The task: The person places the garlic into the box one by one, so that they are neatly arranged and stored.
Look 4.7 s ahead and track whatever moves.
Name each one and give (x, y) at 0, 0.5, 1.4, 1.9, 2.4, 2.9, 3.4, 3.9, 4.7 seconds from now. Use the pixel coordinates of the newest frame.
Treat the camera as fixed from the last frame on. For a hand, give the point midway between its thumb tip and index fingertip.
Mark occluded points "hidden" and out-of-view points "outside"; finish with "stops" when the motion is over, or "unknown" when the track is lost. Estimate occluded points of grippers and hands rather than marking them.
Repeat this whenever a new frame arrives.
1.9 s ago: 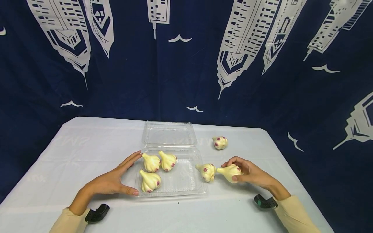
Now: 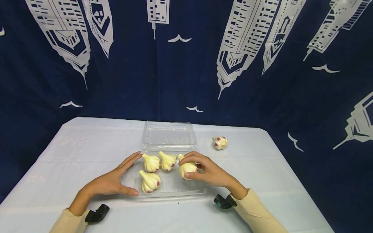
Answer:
garlic bulb: (188, 169) (178, 173) (169, 177) stops
right hand: (187, 171) (175, 174) (165, 178) (165, 180) (168, 178) (185, 164) (204, 162) (211, 164) (211, 166)

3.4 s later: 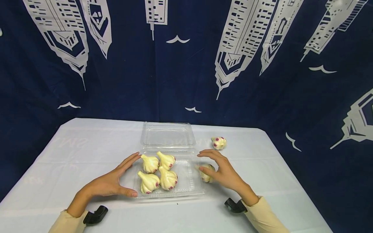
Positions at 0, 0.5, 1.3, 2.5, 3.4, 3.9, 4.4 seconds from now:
garlic bulb: (206, 173) (206, 173) (208, 172) (213, 162) (194, 160) (188, 158) (187, 160)
right hand: (202, 162) (210, 165) (210, 167) (217, 156) (195, 159) (188, 158) (186, 158)

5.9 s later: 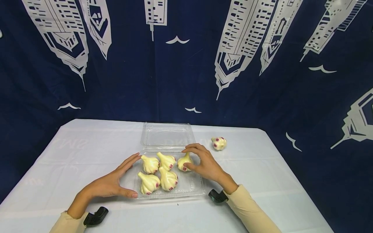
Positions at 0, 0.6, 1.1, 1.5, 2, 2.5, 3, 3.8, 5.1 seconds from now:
garlic bulb: (219, 144) (219, 144) (219, 144) (219, 142) (219, 142) (219, 141) (219, 139) (214, 137) (191, 159)
right hand: (188, 158) (202, 145) (216, 141) (219, 140) (219, 139) (220, 140) (219, 138) (211, 137) (188, 161)

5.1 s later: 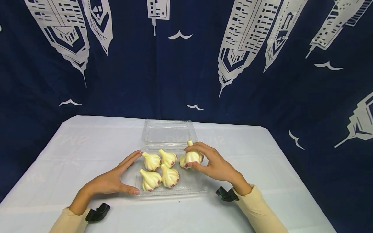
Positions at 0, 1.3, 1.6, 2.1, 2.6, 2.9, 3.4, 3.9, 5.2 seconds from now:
garlic bulb: (194, 157) (188, 176) stops
clear plastic box with hinged lid: (170, 161) (170, 161) (170, 161) (170, 161) (170, 161) (171, 160) (170, 159) (171, 154) (173, 170)
right hand: (190, 159) (188, 176) (188, 176) (194, 163) (201, 139) (200, 139) (199, 140) (204, 134) (213, 175)

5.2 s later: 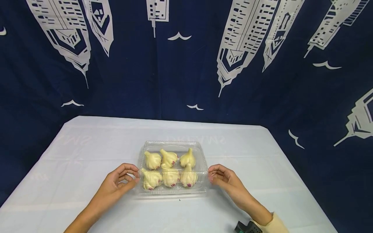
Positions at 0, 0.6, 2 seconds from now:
left hand: (143, 173) (144, 181) (125, 163)
right hand: (212, 174) (210, 181) (221, 162)

